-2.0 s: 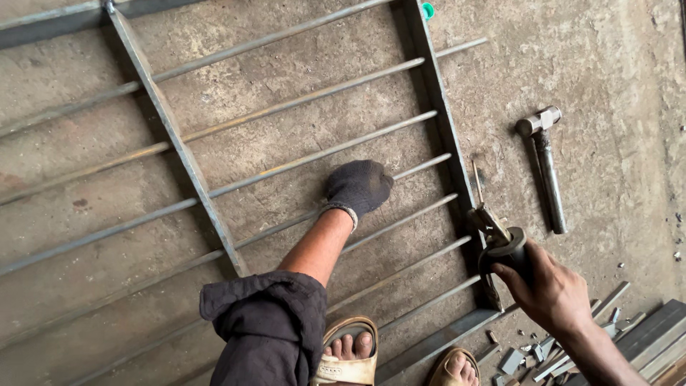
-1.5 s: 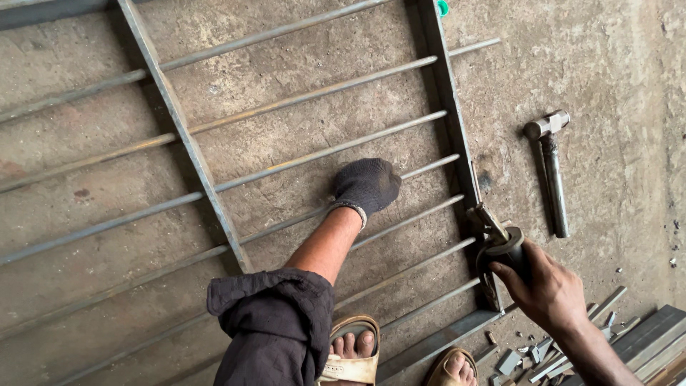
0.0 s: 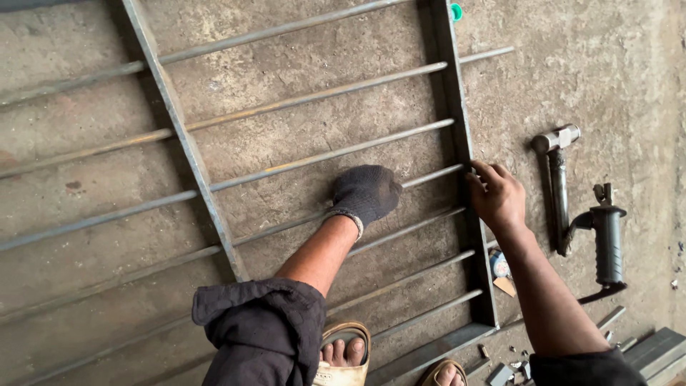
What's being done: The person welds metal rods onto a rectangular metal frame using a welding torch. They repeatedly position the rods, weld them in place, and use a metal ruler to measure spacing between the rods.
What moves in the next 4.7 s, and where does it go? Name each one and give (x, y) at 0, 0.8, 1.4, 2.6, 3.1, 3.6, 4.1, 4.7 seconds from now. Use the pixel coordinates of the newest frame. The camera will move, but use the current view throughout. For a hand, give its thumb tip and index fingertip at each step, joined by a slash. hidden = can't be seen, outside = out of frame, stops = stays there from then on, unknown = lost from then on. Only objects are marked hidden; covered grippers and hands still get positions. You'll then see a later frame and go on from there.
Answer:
black welding electrode holder: (607, 241) (607, 241) (607, 241) (620, 234) (501, 245) (506, 255) stops
right hand: (470, 175)/(471, 161) (470, 171)/(464, 160) (469, 172)/(463, 161) (597, 233)/(634, 236) (515, 263)/(518, 220) (508, 279)/(524, 231) (503, 272)/(511, 237) (498, 270)/(508, 237)

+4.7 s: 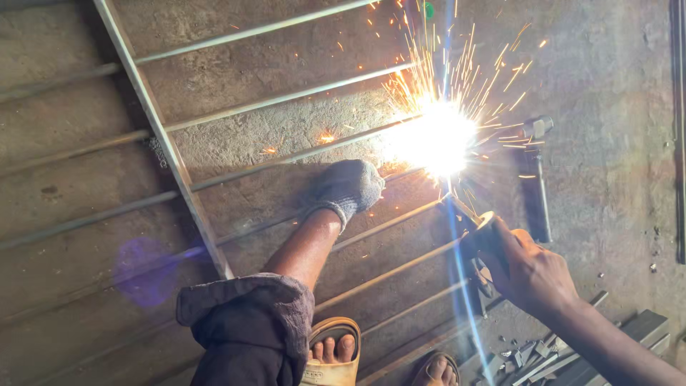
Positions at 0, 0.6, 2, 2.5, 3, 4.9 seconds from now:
black welding electrode holder: (488, 238) (483, 236) (582, 262) (588, 270) (594, 276) hidden
thin round steel rod: (218, 242) (214, 241) (212, 236) (215, 243) (215, 262) (215, 262)
left hand: (381, 190)/(372, 188) (383, 181)/(373, 182) (379, 176)/(367, 176) (392, 185)/(367, 179) (390, 183)/(364, 179) (97, 273)/(4, 259)
right hand: (484, 256)/(490, 223) (479, 252)/(487, 220) (567, 270)/(586, 259) (568, 283)/(599, 262) (573, 293)/(604, 271) unknown

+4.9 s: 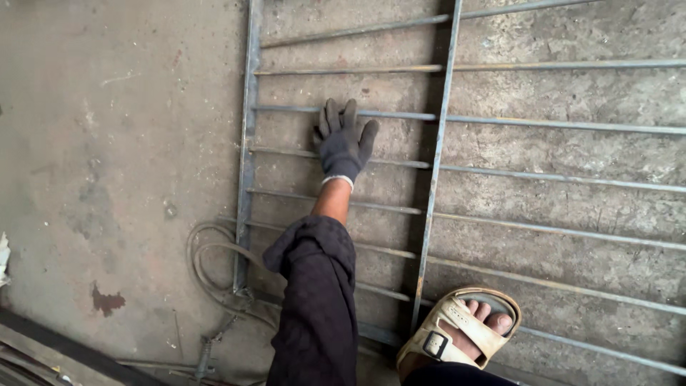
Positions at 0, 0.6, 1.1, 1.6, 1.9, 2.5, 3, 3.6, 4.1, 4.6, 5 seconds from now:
thin round steel rod: (439, 167) (439, 167) (439, 167) (439, 167) (439, 167) (427, 154) (432, 142) (436, 134) (436, 133) (446, 135) (465, 137)
left hand: (378, 127)/(353, 101) (369, 129)/(342, 103) (406, 107)/(375, 78) (574, 161)/(573, 124) (558, 165)/(542, 151) (560, 169)/(537, 165) (561, 168)/(538, 163) (564, 167)/(541, 160) (562, 164)/(539, 158) (559, 162)/(539, 160) (559, 156)/(545, 154)

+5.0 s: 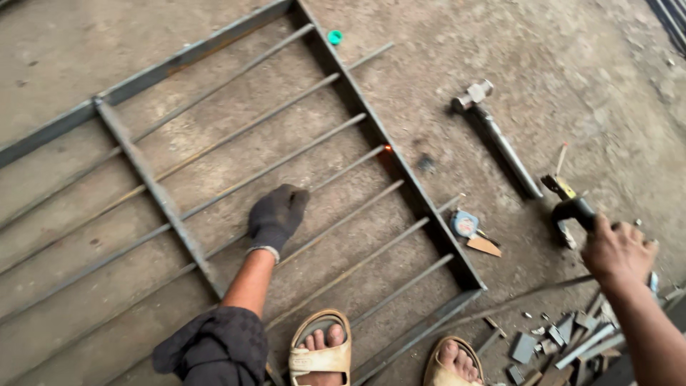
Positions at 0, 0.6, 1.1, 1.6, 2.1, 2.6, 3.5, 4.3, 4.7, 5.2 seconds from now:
black welding electrode holder: (581, 213) (586, 227) stops
blue tape measure: (465, 224) (465, 228) (419, 272) (478, 284) (462, 283) (457, 284) (451, 282) stops
thin round steel rod: (283, 263) (283, 263) (283, 263) (283, 263) (266, 264) (261, 264) (259, 267) stops
left hand: (306, 193)/(300, 194) (369, 231)/(357, 214) (408, 263)/(411, 272) (329, 210)/(317, 207) (350, 226)/(338, 225) (354, 228)/(340, 232) (357, 232)/(344, 239) stops
right hand: (585, 236)/(595, 218) (461, 243)/(461, 216) (410, 284)/(409, 256) (467, 293)/(465, 276) (454, 288)/(454, 278) (449, 288)/(450, 279) (444, 286)/(444, 279) stops

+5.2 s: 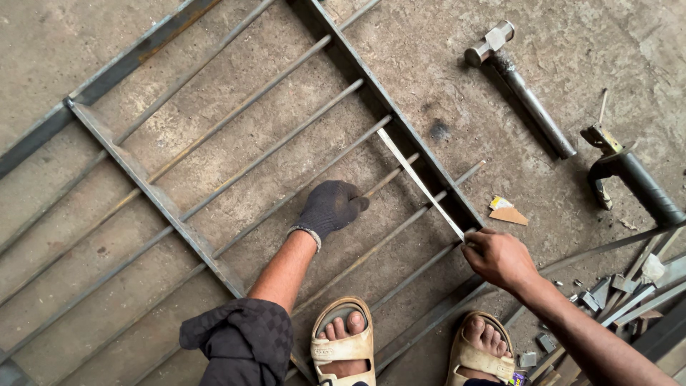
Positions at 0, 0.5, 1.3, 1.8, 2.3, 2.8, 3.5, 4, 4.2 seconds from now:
blue tape measure: (474, 240) (474, 240) (476, 239) (477, 240) (485, 241) (481, 251) stops
right hand: (464, 248)/(466, 240) (466, 247)/(467, 238) (469, 247)/(471, 238) (471, 246)/(471, 238) (479, 248)/(480, 237) (475, 257)/(479, 244) stops

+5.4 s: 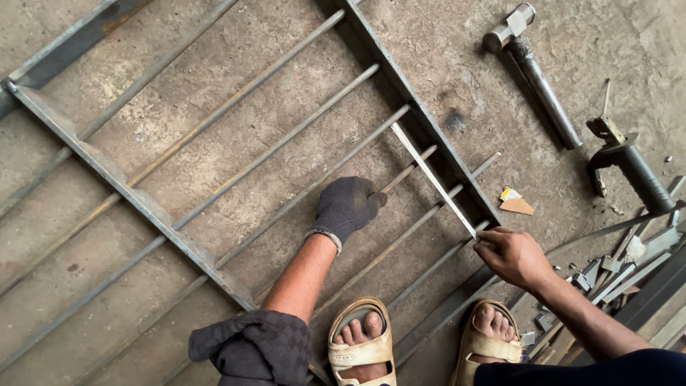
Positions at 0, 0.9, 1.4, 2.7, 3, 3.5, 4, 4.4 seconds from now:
blue tape measure: (483, 242) (481, 243) (512, 273) (497, 273) stops
right hand: (478, 248)/(479, 236) (474, 247)/(475, 237) (505, 278)/(505, 266) (491, 277)/(492, 266) stops

